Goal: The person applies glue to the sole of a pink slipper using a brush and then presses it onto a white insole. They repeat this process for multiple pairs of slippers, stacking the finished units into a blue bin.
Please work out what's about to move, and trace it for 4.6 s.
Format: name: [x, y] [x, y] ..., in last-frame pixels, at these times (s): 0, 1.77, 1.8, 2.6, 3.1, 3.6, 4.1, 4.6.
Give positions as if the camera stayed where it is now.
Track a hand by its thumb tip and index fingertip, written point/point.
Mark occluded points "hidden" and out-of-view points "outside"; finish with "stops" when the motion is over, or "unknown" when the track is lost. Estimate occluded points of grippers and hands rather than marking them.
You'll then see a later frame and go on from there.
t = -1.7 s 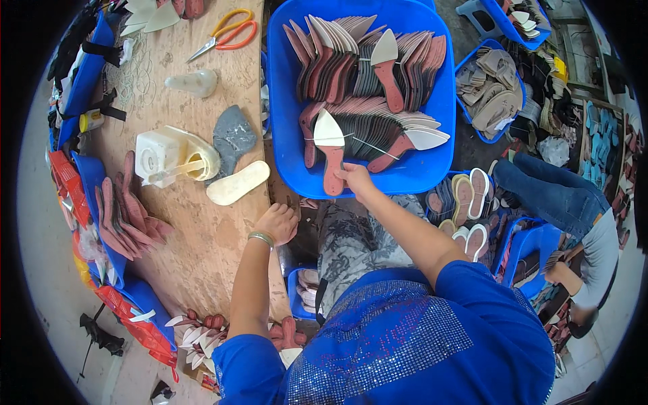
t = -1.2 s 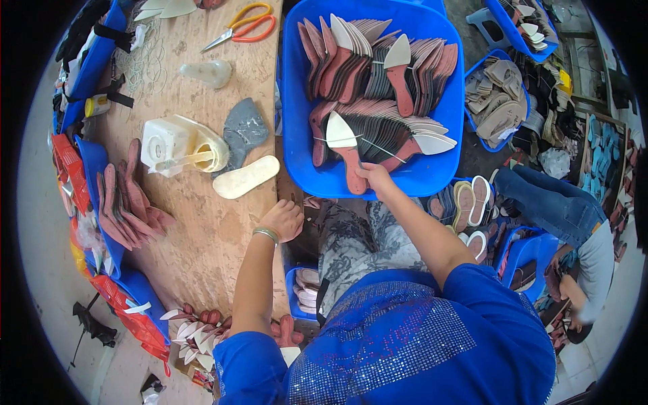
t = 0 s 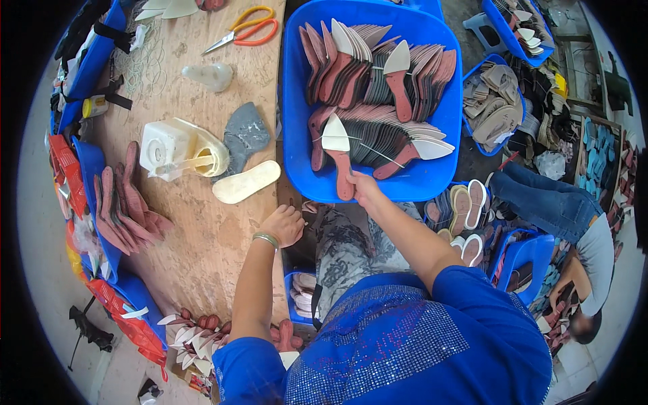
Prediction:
stack of pink insoles with white tips: [391, 142] [391, 142] [391, 142] [394, 148] [394, 147] [431, 174] [436, 179] [293, 258]
thin white rubber band: [383, 156] [383, 156] [383, 156] [391, 165] [390, 164] [416, 206] [419, 248] [330, 297]
left hand: [302, 228]/[298, 225] [332, 203]/[333, 192] [341, 195]/[343, 184] [373, 153]/[357, 144] [377, 141]/[353, 145] [397, 177]/[391, 177] [386, 206]/[369, 190] [294, 288]/[281, 278]
right hand: [346, 173]/[341, 169] [405, 147]/[398, 144] [406, 148]/[398, 144] [411, 147]/[400, 148] [413, 143]/[401, 145] [444, 184]/[427, 182] [455, 223]/[432, 201] [322, 265]/[310, 253]

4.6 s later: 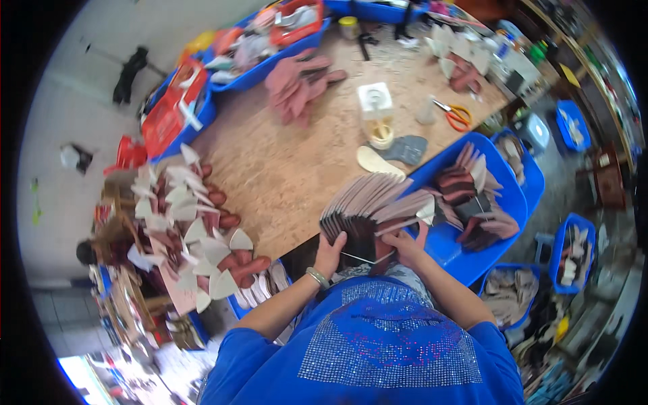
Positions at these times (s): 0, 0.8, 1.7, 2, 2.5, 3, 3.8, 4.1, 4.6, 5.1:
stack of pink insoles with white tips: [371, 217] [306, 192] stops
thin white rubber band: [360, 259] [309, 214] stops
left hand: [342, 234]/[334, 224] [268, 180]/[272, 184] outside outside outside outside outside outside outside outside
right hand: [381, 237]/[376, 228] [356, 195]/[359, 195] [434, 250]/[436, 241] [429, 251]/[429, 241] [424, 248]/[425, 239] [424, 249]/[424, 240] [427, 251]/[426, 241] stops

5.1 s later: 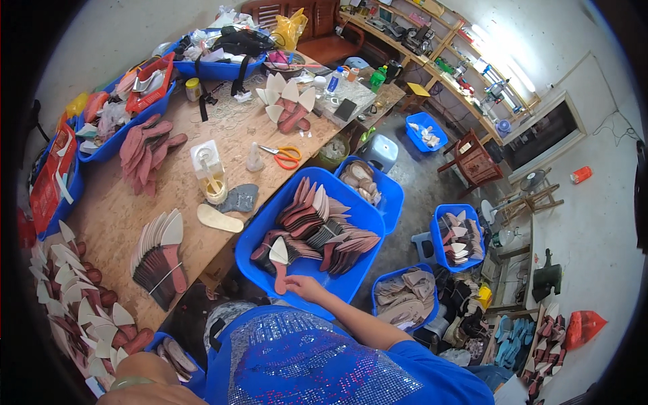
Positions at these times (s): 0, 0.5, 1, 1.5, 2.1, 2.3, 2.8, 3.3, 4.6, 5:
stack of pink insoles with white tips: [159, 258] [159, 258] [159, 258] [154, 264] [158, 261] [155, 260] [163, 254] [168, 241] stops
thin white rubber band: [165, 278] [165, 278] [165, 278] [160, 281] [165, 282] [164, 281] [175, 274] [179, 259] stops
left hand: outside outside [199, 335]/[202, 336] [171, 309]/[167, 307] [172, 293]/[173, 293] [171, 286]/[172, 288] [175, 282]/[178, 286] [183, 275]/[184, 282] unknown
right hand: [287, 286]/[285, 280] [290, 284]/[287, 276] [268, 293]/[266, 286] [192, 267]/[194, 255] [182, 264]/[186, 262] [180, 266]/[183, 264] [191, 259]/[192, 255] [195, 244]/[195, 233] [201, 240]/[205, 232] [203, 242]/[207, 232]

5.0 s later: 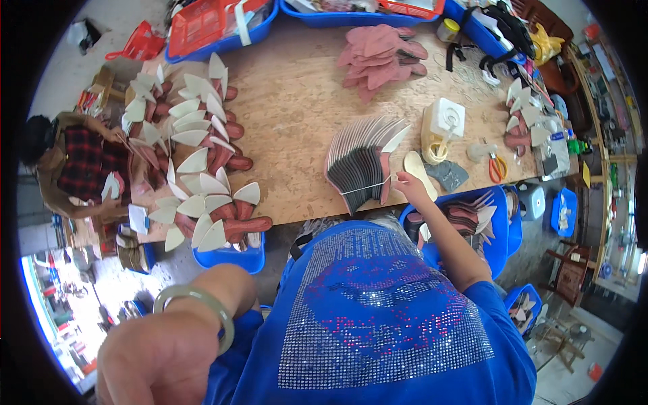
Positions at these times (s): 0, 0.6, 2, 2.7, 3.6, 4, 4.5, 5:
stack of pink insoles with white tips: [362, 165] [361, 165] [369, 156] [375, 160] stops
thin white rubber band: [366, 187] [364, 191] [367, 192] [381, 205] [394, 215] [468, 190] hidden hidden
right hand: [393, 185]/[398, 175] [383, 187]/[388, 176] [375, 198]/[375, 187] [391, 207]/[392, 207] [398, 219]/[396, 214] [470, 189]/[468, 186] [496, 166]/[500, 163] [412, 184]/[419, 167]

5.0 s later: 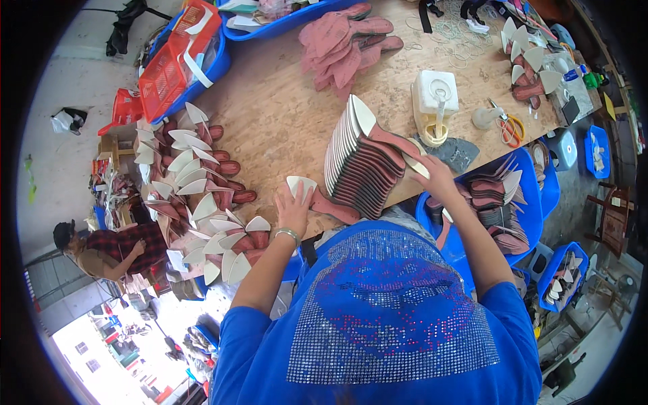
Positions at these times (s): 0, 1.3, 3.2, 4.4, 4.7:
stack of pink insoles with white tips: [364, 162] [345, 170] [350, 168] stops
pink insole with white tip: [322, 202] [308, 227] [395, 180] stops
cream-handled glue brush: [439, 119] [439, 119] [450, 142] [428, 178] [414, 179]
left hand: [303, 212]/[310, 187] [302, 236]/[296, 229] [381, 196]/[386, 191] [376, 191]/[380, 191] [374, 189]/[378, 192]
right hand: [413, 177]/[417, 156] [356, 158]/[360, 135] [458, 151]/[460, 153] [443, 192]/[441, 187] [427, 195]/[427, 189]

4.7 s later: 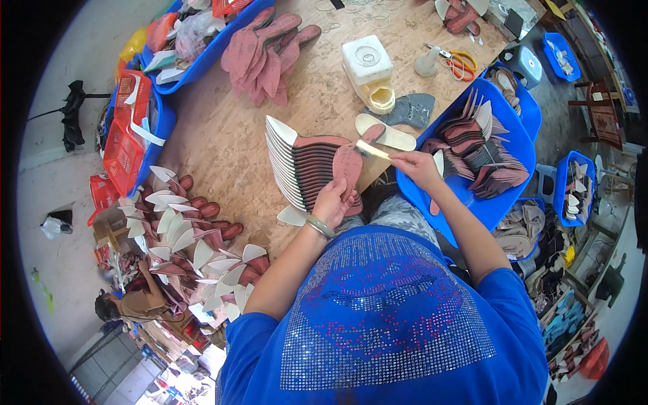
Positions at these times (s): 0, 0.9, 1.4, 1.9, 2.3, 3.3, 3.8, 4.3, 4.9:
cream-handled glue brush: [377, 152] [366, 147] [397, 132] [388, 100] [396, 106] [384, 124] [352, 165] [381, 124] [392, 129]
left hand: [343, 178]/[348, 179] [344, 180]/[339, 181] [351, 185]/[327, 152] [337, 166]/[338, 174] [346, 176]/[352, 179] stops
right hand: [396, 163]/[394, 157] [385, 154]/[383, 149] [407, 138]/[407, 136] [399, 107]/[403, 108] [408, 117]/[412, 119] [395, 129]/[394, 128] [370, 170]/[367, 169] [391, 136]/[390, 132] [403, 139]/[403, 136]

